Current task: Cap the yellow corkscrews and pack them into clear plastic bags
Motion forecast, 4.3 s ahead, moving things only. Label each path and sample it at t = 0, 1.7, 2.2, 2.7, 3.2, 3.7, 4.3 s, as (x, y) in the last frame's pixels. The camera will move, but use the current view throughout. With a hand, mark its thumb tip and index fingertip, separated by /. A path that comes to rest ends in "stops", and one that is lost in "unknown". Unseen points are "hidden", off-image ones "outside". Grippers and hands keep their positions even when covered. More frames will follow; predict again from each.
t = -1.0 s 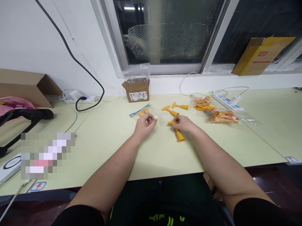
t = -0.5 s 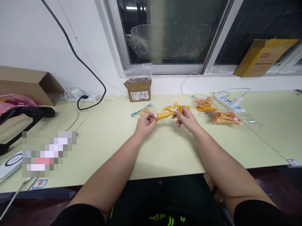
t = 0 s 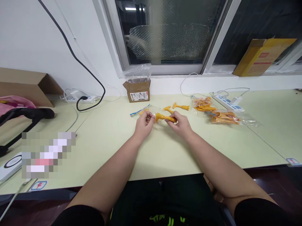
yellow T-handle corkscrew: (166, 118) hidden hidden hidden (158, 121) hidden hidden
clear plastic bag with blue header: (146, 113) (146, 118) (149, 118) (150, 119) (152, 120) (150, 119) (150, 119)
left hand: (155, 117)/(153, 118) (164, 128)/(168, 129) (168, 132)/(170, 130) (176, 141)/(179, 134) (171, 134)/(176, 128) (165, 128)/(161, 129) (161, 130)/(167, 123)
right hand: (166, 121)/(171, 120) (156, 130)/(152, 128) (155, 134)/(153, 127) unknown

